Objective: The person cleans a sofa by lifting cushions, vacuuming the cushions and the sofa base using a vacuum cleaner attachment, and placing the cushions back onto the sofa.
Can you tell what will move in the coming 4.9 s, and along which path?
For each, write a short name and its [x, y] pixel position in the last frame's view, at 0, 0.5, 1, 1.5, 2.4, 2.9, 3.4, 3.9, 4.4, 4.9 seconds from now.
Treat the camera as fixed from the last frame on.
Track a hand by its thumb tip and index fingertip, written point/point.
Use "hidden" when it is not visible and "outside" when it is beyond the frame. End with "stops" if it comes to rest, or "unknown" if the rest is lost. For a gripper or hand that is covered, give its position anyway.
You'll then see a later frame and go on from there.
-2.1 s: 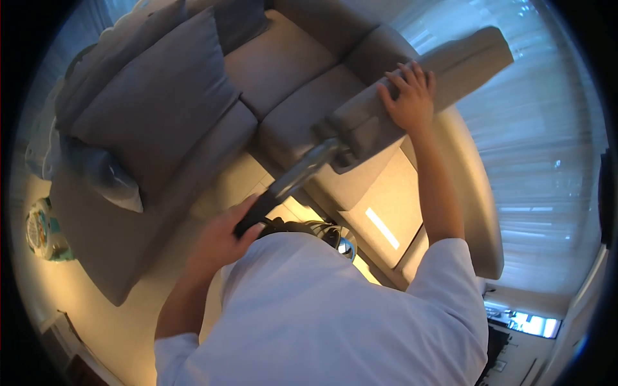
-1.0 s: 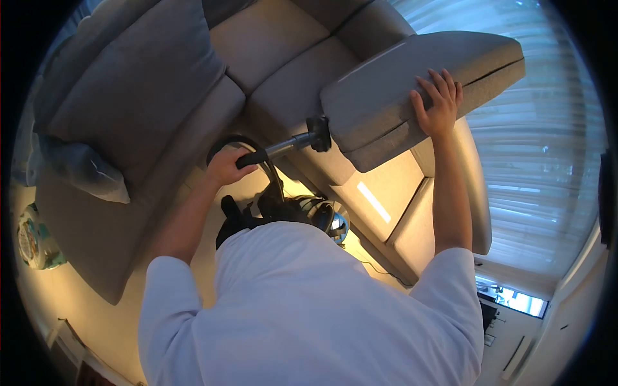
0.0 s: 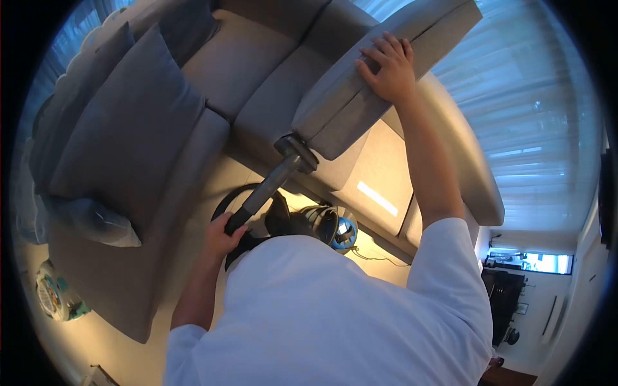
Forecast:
gray sofa seat cushion: [372, 82] [399, 61] [426, 43] [365, 69] [345, 96] [364, 112] [378, 119] [378, 94] [376, 97] [369, 89]
vacuum wand with brush nozzle: [269, 185] [268, 184] [258, 187] [258, 167] [288, 59] [290, 49] [308, 34] [299, 153] [300, 161] [292, 159]
left hand: [247, 229]/[236, 218] [245, 226]/[235, 211] [238, 232]/[226, 219] [232, 225]/[219, 210] [203, 123]/[211, 115] [198, 63]/[211, 80] [221, 73]/[231, 74] [261, 209]/[249, 180] [265, 220]/[251, 189] [258, 218]/[245, 188]
right hand: [359, 62]/[365, 49] [326, 123]/[340, 112] [384, 62]/[407, 81] outside/[429, 20] [432, 7]/[427, 25] [447, 44]/[440, 57] [468, 56]/[458, 65] [466, 25]/[463, 40] [441, 20]/[436, 27] [419, 13]/[420, 14]

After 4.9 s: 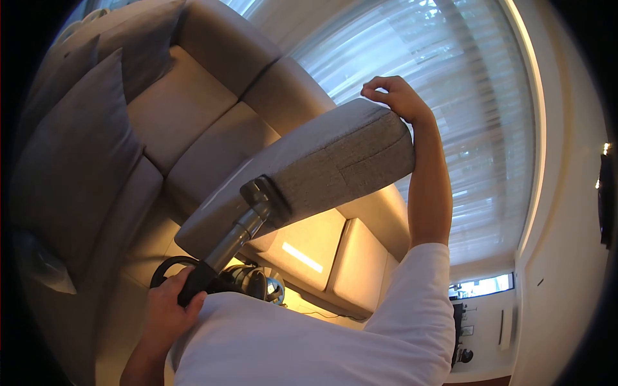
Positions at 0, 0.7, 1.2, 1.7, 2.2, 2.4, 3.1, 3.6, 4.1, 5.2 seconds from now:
gray sofa seat cushion: [304, 172] [315, 173] [318, 174] [319, 146] [311, 132] [311, 128] [315, 121] [306, 129] [287, 150] [287, 151]
vacuum wand with brush nozzle: [233, 241] [255, 238] [236, 197] [233, 168] [221, 159] [219, 151] [251, 173] [242, 185] [209, 221] [201, 214]
left hand: [204, 295]/[190, 267] [223, 288]/[212, 257] [214, 245]/[201, 222] [208, 210]/[198, 191] [195, 222]/[178, 200] [200, 214]/[183, 192] [229, 222]/[218, 197] [217, 241]/[205, 211] [195, 263]/[182, 242] [181, 251]/[171, 230]
right hand: [365, 101]/[365, 99] [386, 85]/[385, 84] [333, 138]/[331, 137] [321, 120]/[320, 120] [277, 100]/[268, 97] [277, 97]/[264, 96] [309, 57]/[319, 39] [376, 91]/[404, 83] [370, 92]/[398, 83] [370, 95]/[398, 84]

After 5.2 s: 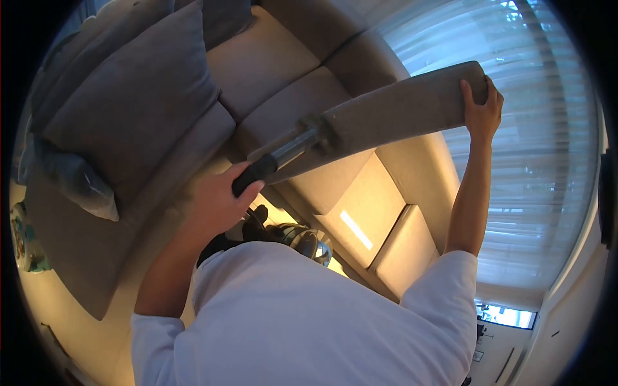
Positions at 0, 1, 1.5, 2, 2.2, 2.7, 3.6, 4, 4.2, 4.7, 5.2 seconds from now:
gray sofa seat cushion: [377, 116] [372, 111] [394, 101] [415, 97] [407, 103] [389, 111] [376, 112] [376, 94] [387, 102] [389, 115] [401, 113]
vacuum wand with brush nozzle: [287, 154] [288, 160] [310, 133] [310, 138] [323, 141] [301, 156] [235, 177] [425, 100] [331, 129] [259, 174] [266, 195]
left hand: [258, 186]/[250, 165] [270, 192]/[257, 178] [271, 179]/[267, 153] [281, 177]/[273, 156] [291, 179]/[280, 160] [274, 191]/[267, 168] [220, 210]/[210, 198] [388, 132]/[379, 103] [304, 162]/[296, 141] [241, 206]/[231, 193] [227, 248]/[219, 219]
right hand: [463, 81]/[488, 77] [351, 91]/[352, 92] [365, 95]/[356, 90] [406, 72]/[414, 62] [469, 77]/[494, 80] [467, 91]/[493, 87] [471, 86]/[495, 83] [472, 84]/[476, 71] [479, 89]/[484, 77] [393, 117]/[405, 119] [477, 104]/[463, 114]

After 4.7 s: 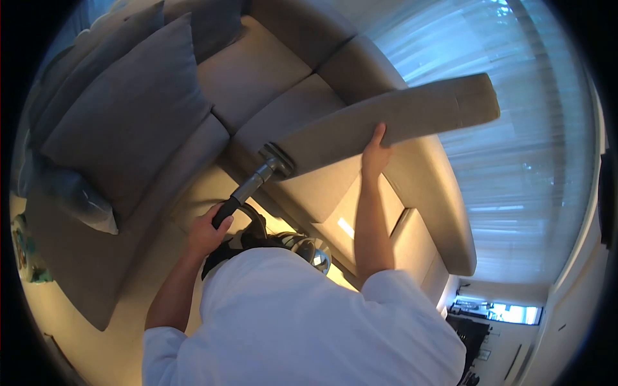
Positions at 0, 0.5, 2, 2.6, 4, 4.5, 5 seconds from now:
gray sofa seat cushion: [377, 121] [390, 118] [363, 138] [369, 142] [390, 168] [387, 156] [409, 143]
vacuum wand with brush nozzle: [250, 186] [256, 207] [255, 199] [288, 174] [286, 185] [324, 189] [260, 153]
left hand: [233, 219]/[224, 205] [220, 259]/[212, 232] [237, 225]/[230, 210] [265, 200]/[261, 184] [259, 211]/[255, 197] [294, 211]/[293, 194] [235, 188]/[230, 190]
right hand: [380, 123]/[394, 124] [467, 104]/[453, 115] [443, 99]/[449, 100] [468, 113]/[468, 113] [492, 166]/[487, 163] [483, 141]/[482, 139] [378, 87]/[395, 79]

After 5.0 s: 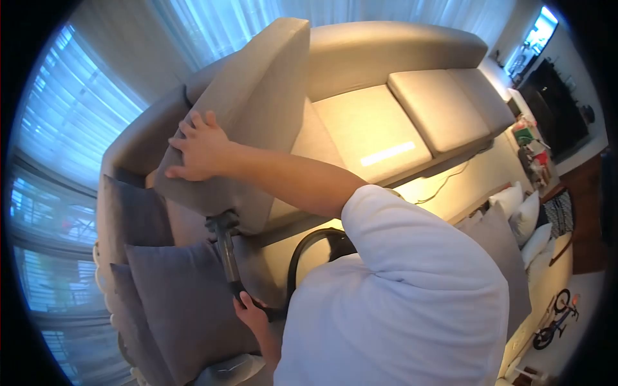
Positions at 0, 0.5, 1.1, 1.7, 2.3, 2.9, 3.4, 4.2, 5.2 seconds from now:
gray sofa seat cushion: [246, 125] [206, 130] [223, 112] [207, 129] [206, 129] [215, 129] [213, 123] [224, 120] [234, 122]
vacuum wand with brush nozzle: [227, 259] [216, 248] [200, 206] [168, 179] [148, 156] [224, 209] [202, 183] [204, 175] [249, 210]
left hand: [242, 292]/[246, 292] [232, 268]/[236, 272] [217, 225]/[212, 235] [190, 199]/[190, 207] [163, 174]/[164, 180] [236, 220]/[238, 226] [216, 212]/[210, 211] [223, 191]/[220, 196] [255, 216]/[266, 223]
right hand: [170, 176]/[174, 138] [207, 86]/[203, 67] [220, 59]/[234, 59] [154, 108]/[155, 96] [154, 97]/[154, 91] [160, 82]/[163, 82] [177, 68]/[183, 65] [183, 65]/[190, 57] [184, 65]/[197, 54]

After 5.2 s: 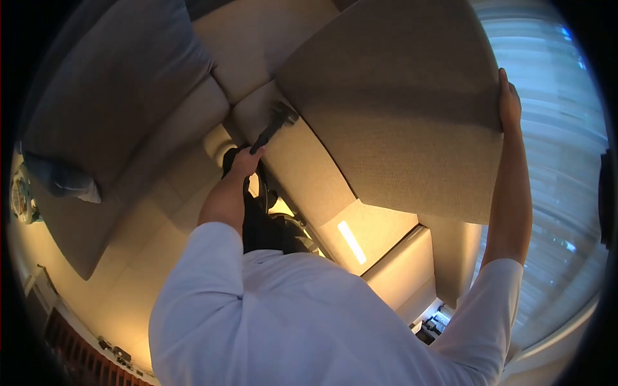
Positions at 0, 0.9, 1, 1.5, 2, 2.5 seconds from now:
gray sofa seat cushion: [401, 111] [434, 122] [433, 125] [415, 125] [403, 122] [401, 118]
vacuum wand with brush nozzle: [270, 130] [464, 102] [428, 100] [358, 121] [308, 136] [286, 124]
left hand: [264, 144]/[257, 156] [432, 135]/[416, 115] [395, 137]/[379, 123] [335, 161]/[321, 149] [295, 159]/[285, 156] [275, 150]/[264, 146]
right hand: [501, 70]/[503, 80] [507, 107]/[504, 101] [508, 105]/[505, 100] [504, 100]/[502, 94] [504, 94]/[498, 102] [504, 95]/[500, 101]

